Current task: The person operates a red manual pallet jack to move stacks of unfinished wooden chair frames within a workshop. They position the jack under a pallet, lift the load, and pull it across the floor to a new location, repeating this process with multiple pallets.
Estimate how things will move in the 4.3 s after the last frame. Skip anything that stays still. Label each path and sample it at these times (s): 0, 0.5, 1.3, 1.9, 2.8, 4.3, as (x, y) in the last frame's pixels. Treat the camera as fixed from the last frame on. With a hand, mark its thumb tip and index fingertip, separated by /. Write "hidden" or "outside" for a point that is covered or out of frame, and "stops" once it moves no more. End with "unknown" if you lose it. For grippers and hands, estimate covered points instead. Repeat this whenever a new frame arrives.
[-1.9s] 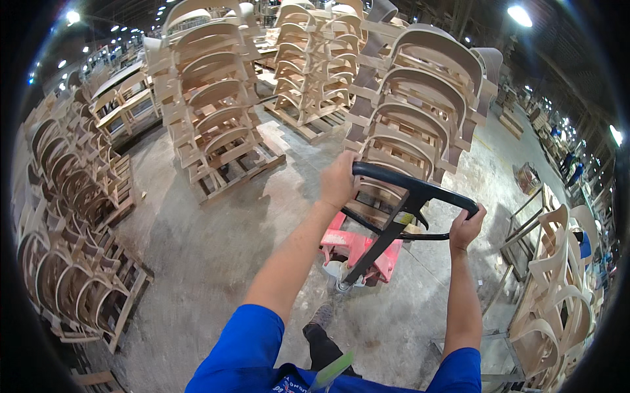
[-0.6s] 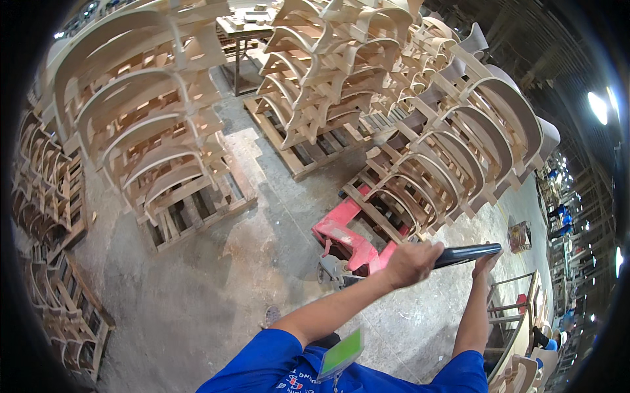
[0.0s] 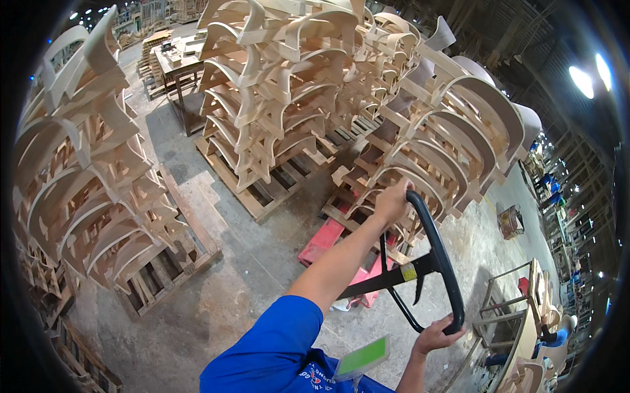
red manual pallet jack: (345, 267) (354, 240) (392, 194) (414, 181) (385, 162) (359, 244)
pallet stacked with wooden chair frames: (438, 152) (431, 145) (435, 135) (431, 119) (429, 137) (429, 137)
left hand: (406, 200)/(409, 187) (439, 206)/(442, 197) (455, 239)/(455, 224) (393, 166)/(392, 154) (337, 94)/(337, 99) (332, 305)/(329, 302)
right hand: (455, 314)/(458, 318) (500, 269)/(505, 275) (459, 176)/(457, 183) (431, 146)/(438, 144) (382, 168)/(382, 166) (390, 317)/(394, 303)

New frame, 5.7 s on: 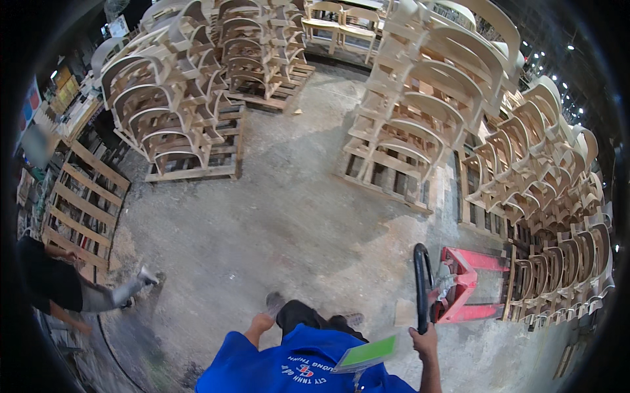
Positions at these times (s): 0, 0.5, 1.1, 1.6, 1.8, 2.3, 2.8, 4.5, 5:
red manual pallet jack: (459, 283) (398, 299) (242, 216) (182, 246) (155, 248) (105, 242) (58, 253) (41, 266) (49, 304)
left hand: (279, 318)/(272, 319) (166, 308)/(169, 313) (135, 283)/(140, 289) (102, 284)/(102, 289) (89, 270)/(89, 274) (80, 243)/(81, 243) (61, 234)/(59, 228) (45, 284)/(45, 281) unknown
right hand: (411, 330)/(421, 330) (354, 304)/(360, 305) (216, 227)/(224, 229) (168, 224)/(175, 228) (143, 224)/(147, 227) (94, 230)/(100, 230) (60, 283)/(61, 278) (39, 258)/(37, 259) unknown

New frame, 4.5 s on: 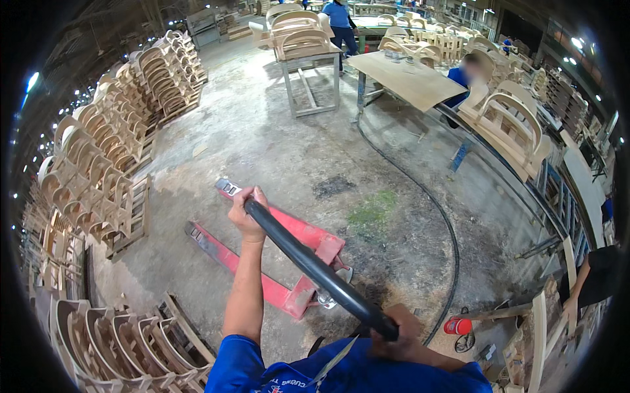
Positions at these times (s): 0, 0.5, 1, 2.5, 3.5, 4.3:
red manual pallet jack: (313, 265) (355, 202) (346, 170) (310, 106) (245, 140) (164, 205)
left hand: (256, 189)/(251, 190) (344, 130)/(338, 132) (374, 94)/(370, 86) (329, 98)/(322, 96) (236, 202)/(234, 209) (126, 291)/(124, 292)
right hand: (375, 326)/(381, 322) (466, 196)/(469, 185) (445, 91)/(446, 86) (245, 85)/(246, 87) (196, 140)/(190, 132) (133, 194)/(127, 186)

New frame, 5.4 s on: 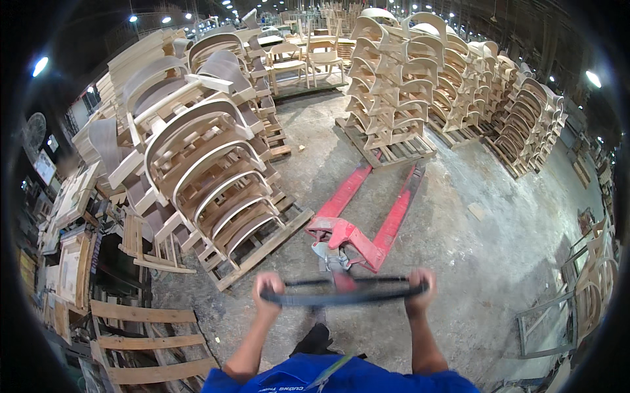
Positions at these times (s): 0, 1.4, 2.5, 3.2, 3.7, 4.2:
red manual pallet jack: (346, 236) (284, 345) (352, 325) (375, 325) (381, 291) (413, 295)
left hand: (278, 279)/(276, 280) outside outside outside outside outside
right hand: (413, 273)/(416, 273) (309, 379)/(314, 363) (362, 352)/(368, 331) (367, 360)/(355, 348) (369, 391)/(371, 381) (376, 348)/(382, 338)

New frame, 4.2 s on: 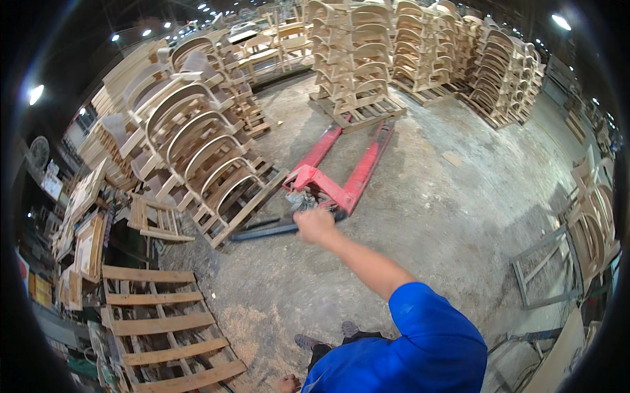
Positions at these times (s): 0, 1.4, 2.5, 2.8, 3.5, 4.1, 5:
red manual pallet jack: (323, 185) (350, 187) (378, 176) (386, 163) (378, 150) (378, 151) (401, 142)
left hand: (293, 368)/(295, 369) (288, 292)/(287, 295) (397, 247)/(389, 258) (393, 215)/(387, 229) (420, 210)/(415, 226) (422, 207)/(421, 223) (435, 186)/(433, 200)
right hand: (299, 237)/(303, 227) (365, 275)/(360, 274) (417, 231)/(411, 231) (409, 196)/(403, 195) (431, 197)/(425, 195) (432, 195)/(427, 194) (438, 170)/(432, 172)

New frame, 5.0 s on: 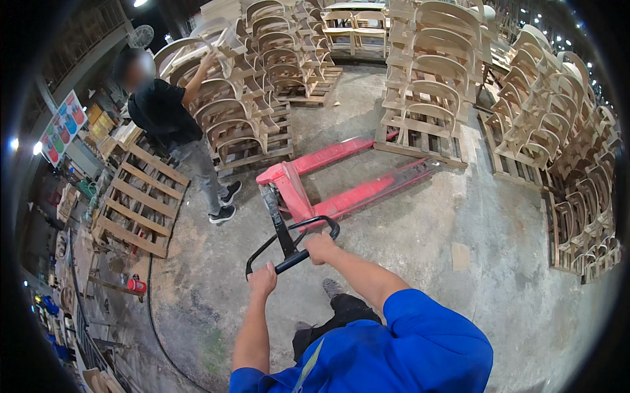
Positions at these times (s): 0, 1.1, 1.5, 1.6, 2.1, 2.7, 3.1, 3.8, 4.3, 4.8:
red manual pallet jack: (295, 195) (365, 254) (416, 264) (428, 268) (492, 273) (541, 277) (563, 288) (590, 273) (591, 287) (586, 302)
left hand: (272, 264)/(269, 273) (354, 333)/(347, 337) (422, 342)/(412, 348) (437, 342)/(428, 348) (501, 333)/(492, 340) (548, 314)/(542, 321) (569, 305)/(564, 310) (595, 295)/(589, 302) (597, 299)/(591, 306) unknown
right hand: (317, 257)/(312, 253) (396, 310)/(386, 306) (447, 311)/(438, 308) (458, 310)/(450, 306) (508, 302)/(501, 299) (549, 287)/(546, 284) (568, 280)/(566, 276) (591, 271)/(588, 269) (597, 274)/(586, 275) (585, 324)/(580, 322)

